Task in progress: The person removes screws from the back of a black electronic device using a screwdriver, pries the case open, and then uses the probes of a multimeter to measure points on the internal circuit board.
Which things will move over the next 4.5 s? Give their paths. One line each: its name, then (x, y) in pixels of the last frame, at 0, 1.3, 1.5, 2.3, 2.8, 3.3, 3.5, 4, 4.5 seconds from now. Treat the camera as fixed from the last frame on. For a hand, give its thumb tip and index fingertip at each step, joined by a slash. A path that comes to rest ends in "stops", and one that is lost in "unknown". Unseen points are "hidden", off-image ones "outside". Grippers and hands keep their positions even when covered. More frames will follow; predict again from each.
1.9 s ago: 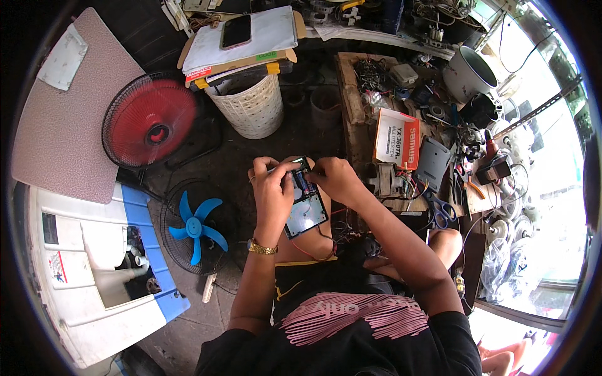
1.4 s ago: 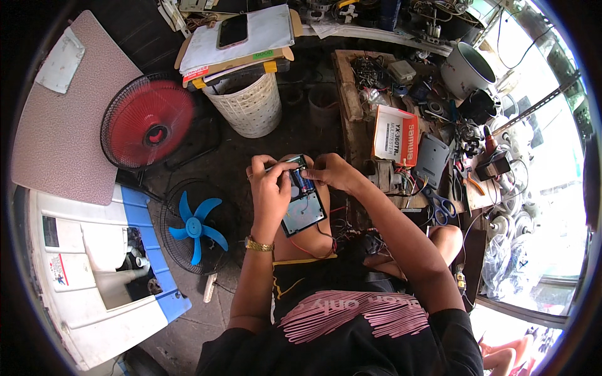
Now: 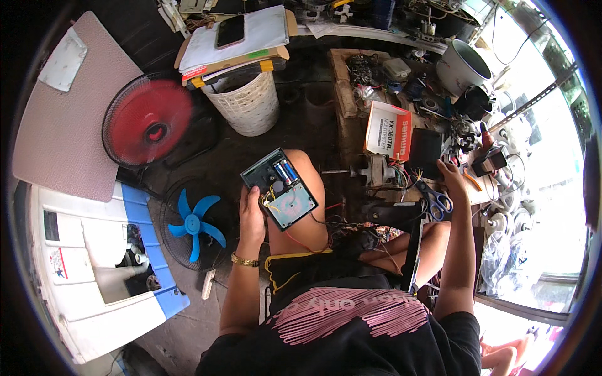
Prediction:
black analog multimeter body: (279, 189) (354, 186) (357, 188) (355, 203) (352, 209) (354, 217) stops
dark grey plastic back cover: (425, 153) (363, 185) (366, 187) (366, 201) (364, 207) (363, 216) stops
left hand: (255, 186)/(259, 178) (311, 177)/(342, 168) unknown
right hand: (438, 161)/(435, 170) (383, 194)/(385, 184) (385, 190)/(394, 178) (366, 254)/(391, 190) (366, 262)/(390, 203) (376, 249)/(388, 226) (369, 273)/(399, 199) (371, 262)/(386, 209) (374, 236)/(390, 235)

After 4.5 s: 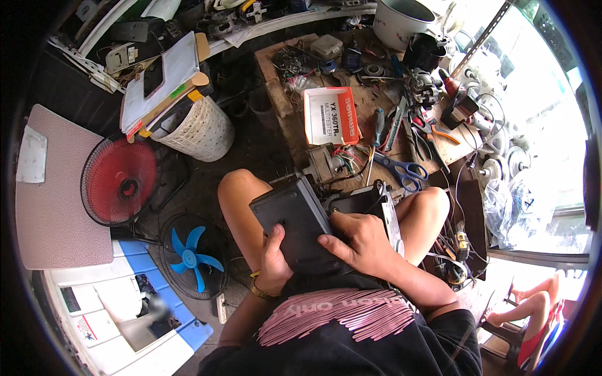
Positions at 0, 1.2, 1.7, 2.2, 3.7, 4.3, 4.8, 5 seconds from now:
black analog multimeter body: (297, 226) (313, 222) (314, 230) (308, 213) (292, 185) (297, 185) (304, 195) (312, 201)
dark grey plastic back cover: (293, 228) (316, 235) (316, 244) (304, 212) (297, 178) (303, 180) (306, 190) (314, 199)
left hand: (275, 223)/(297, 208) (318, 262)/(302, 226) (317, 265)/(303, 226) (291, 206)/(310, 203) (265, 202)/(311, 168) (277, 205)/(321, 171) (293, 200)/(322, 183) (285, 202)/(320, 187)
right hand: (320, 241)/(343, 233) (376, 199)/(372, 182) (348, 227)/(349, 199) (337, 246)/(335, 152) (311, 225)/(322, 143) (309, 223)/(330, 147) (313, 229)/(335, 158) (338, 248)/(341, 169)

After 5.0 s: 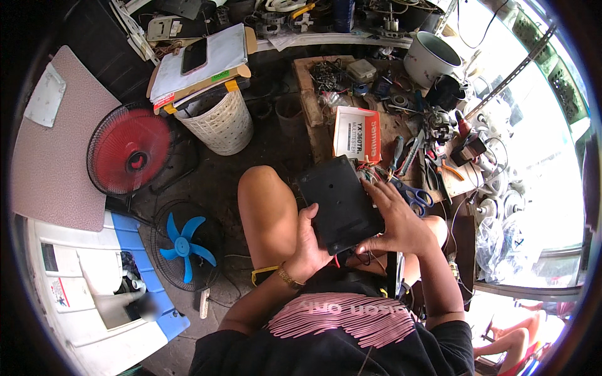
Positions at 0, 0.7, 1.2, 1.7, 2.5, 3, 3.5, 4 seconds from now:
black analog multimeter body: (339, 205) (340, 228) (338, 249) (339, 251) (354, 221) (356, 224) (360, 228) (360, 226)
dark grey plastic back cover: (340, 203) (340, 229) (339, 252) (338, 254) (354, 222) (356, 226) (344, 226) (344, 223)
left hand: (313, 201)/(345, 195) (338, 237)/(343, 221) (330, 258)/(335, 242) (335, 257)/(322, 208) (354, 218)/(329, 180) (354, 224)/(330, 180) (335, 213)/(343, 201) (336, 210)/(357, 210)
right hand: (356, 251)/(370, 180) (371, 237)/(379, 193) (366, 225)/(364, 210) (362, 233)/(364, 218) (426, 198)/(422, 185) (434, 192)/(430, 184) (427, 184)/(421, 174) (423, 176)/(416, 165)

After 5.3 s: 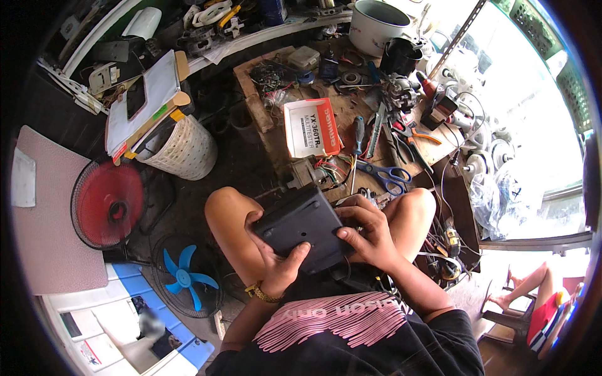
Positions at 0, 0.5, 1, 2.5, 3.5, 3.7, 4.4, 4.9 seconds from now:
black analog multimeter body: (301, 227) (307, 214) (312, 213) (304, 259) (303, 221) (301, 229) (311, 229) (308, 233)
dark grey plastic back cover: (303, 233) (312, 215) (320, 216) (305, 263) (317, 224) (315, 230) (319, 232) (308, 233)
left hand: (304, 244)/(260, 208) (312, 229)/(274, 210) (324, 238)/(284, 217) (291, 255)/(279, 226) (310, 265)/(280, 201) (313, 278)/(290, 198) (316, 254)/(300, 200) (282, 236)/(284, 188)
right hand: (336, 235)/(336, 210) (322, 253)/(343, 184) (329, 252)/(348, 189) (321, 231)/(317, 216) (328, 266)/(336, 185) (328, 274)/(335, 194) (320, 274)/(342, 199) (342, 239)/(339, 211)

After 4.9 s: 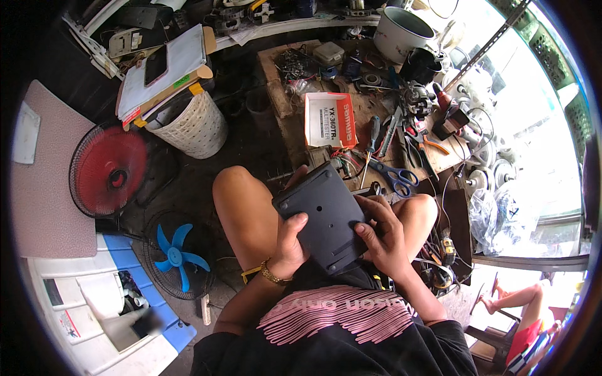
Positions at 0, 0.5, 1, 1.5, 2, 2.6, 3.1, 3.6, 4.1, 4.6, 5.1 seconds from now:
black analog multimeter body: (324, 218) (331, 221) (334, 222) (336, 224) (334, 227) (336, 231) (331, 222) (341, 216) stops
dark grey plastic back cover: (324, 218) (331, 221) (334, 222) (336, 226) (333, 229) (335, 233) (331, 224) (341, 217) stops
left hand: (300, 217)/(304, 171) (313, 211)/(320, 177) (324, 209)/(323, 179) (324, 213)/(323, 180) (322, 220)/(326, 186) (319, 213)/(327, 184) (309, 198)/(322, 186) (326, 203)/(328, 169) (331, 208)/(334, 171) stops
right hand: (356, 228)/(356, 200) (364, 199)/(356, 190) (345, 205)/(345, 187) (343, 211)/(342, 201) (344, 214)/(341, 207) (344, 212)/(346, 204) (344, 208)/(350, 200) (354, 205)/(353, 196) (358, 209)/(359, 199) (356, 211)/(358, 201) (360, 216)/(364, 206)

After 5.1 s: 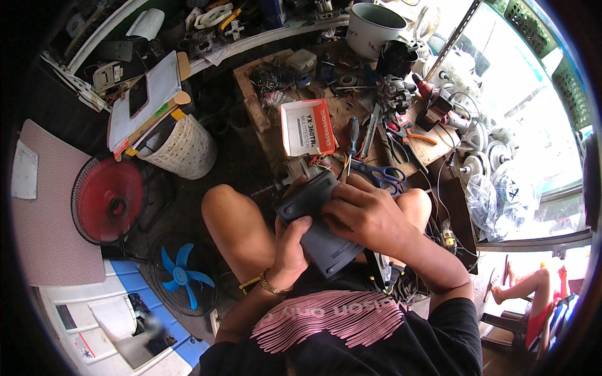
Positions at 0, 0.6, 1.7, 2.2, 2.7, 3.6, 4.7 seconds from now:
black analog multimeter body: (319, 227) (319, 226) (317, 228) (318, 226) (305, 220) (302, 193) (274, 155)
dark grey plastic back cover: (319, 228) (319, 228) (317, 230) (318, 226) (305, 220) (302, 193) (274, 155)
screwdriver with blue and black handle: (353, 144) (353, 144) (353, 144) (353, 144) (356, 137) (459, 109) (332, 167)
small metal screw: hidden (323, 215) hidden (306, 211) (290, 199) (281, 172) (258, 133)
left hand: (306, 220)/(307, 180) (303, 222)/(306, 180) (305, 222)/(307, 185) (291, 217)/(301, 193) (273, 203)/(295, 196) (262, 177)/(285, 171) (252, 146)/(272, 129)
right hand: (334, 222)/(336, 212) (337, 222)/(335, 211) (333, 222)/(335, 217) (336, 174)/(338, 161) (349, 118)/(370, 94) (482, 22)/(485, 1) (307, 188)/(316, 135)

